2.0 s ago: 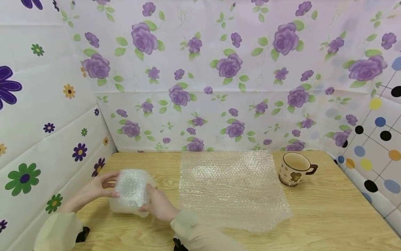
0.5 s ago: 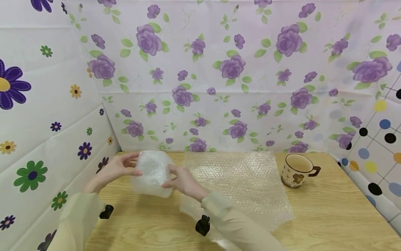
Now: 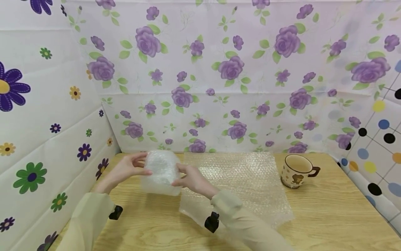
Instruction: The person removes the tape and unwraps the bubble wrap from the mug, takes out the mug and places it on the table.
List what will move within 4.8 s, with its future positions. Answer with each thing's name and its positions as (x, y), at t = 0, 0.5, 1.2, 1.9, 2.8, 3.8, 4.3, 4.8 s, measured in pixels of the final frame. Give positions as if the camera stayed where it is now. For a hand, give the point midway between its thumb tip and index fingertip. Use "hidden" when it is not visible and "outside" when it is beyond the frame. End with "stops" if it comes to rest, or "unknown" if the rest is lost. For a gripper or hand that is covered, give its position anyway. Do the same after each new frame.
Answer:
white mug in bubble wrap: (161, 172) (170, 172) (182, 170) (199, 169) (217, 172) (225, 179) stops
left hand: (150, 161) (158, 161) (168, 160) (183, 159) (199, 163) (207, 174) (205, 176) (202, 172)
right hand: (173, 172) (181, 171) (193, 169) (208, 166) (227, 166) (235, 169) (236, 170) (237, 172)

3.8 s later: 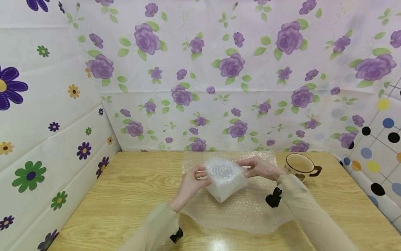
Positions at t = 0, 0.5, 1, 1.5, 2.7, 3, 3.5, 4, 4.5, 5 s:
right hand: (235, 168) (236, 169) (238, 171) (236, 172) (236, 171) (237, 172) (239, 164) (230, 165) (226, 167) (226, 169)

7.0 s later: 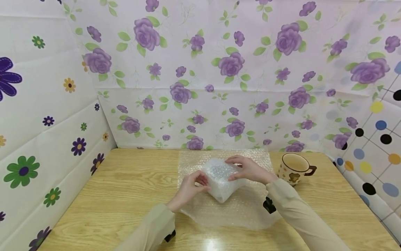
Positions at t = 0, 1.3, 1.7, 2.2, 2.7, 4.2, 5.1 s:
left hand: (207, 182) (207, 185) (206, 184) (199, 175) (199, 170) (204, 170) (206, 171)

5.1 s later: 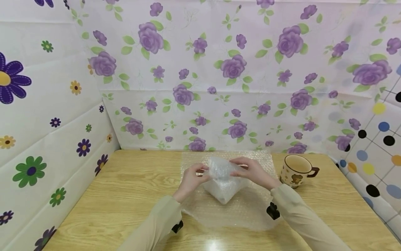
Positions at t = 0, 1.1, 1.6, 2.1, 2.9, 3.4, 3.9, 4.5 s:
right hand: (228, 166) (241, 154) (246, 153) (251, 153) (251, 150) (241, 159) (237, 167) (233, 174)

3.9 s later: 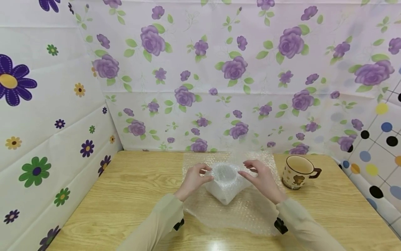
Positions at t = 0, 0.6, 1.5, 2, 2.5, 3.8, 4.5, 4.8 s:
left hand: (211, 173) (210, 173) (211, 172) (213, 173) (211, 167) (197, 159) (193, 157) (193, 160)
right hand: (238, 167) (235, 174) (233, 177) stops

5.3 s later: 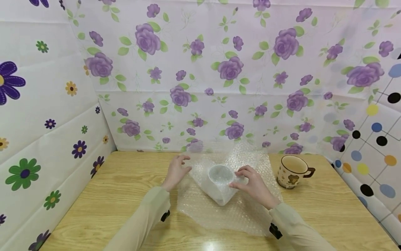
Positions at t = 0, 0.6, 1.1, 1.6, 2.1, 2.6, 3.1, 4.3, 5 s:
left hand: (189, 162) (198, 160) (207, 165) (210, 169) stops
right hand: (229, 179) (229, 179) (229, 179) (229, 179) (229, 179) (229, 177) (225, 169) (221, 167) (231, 166)

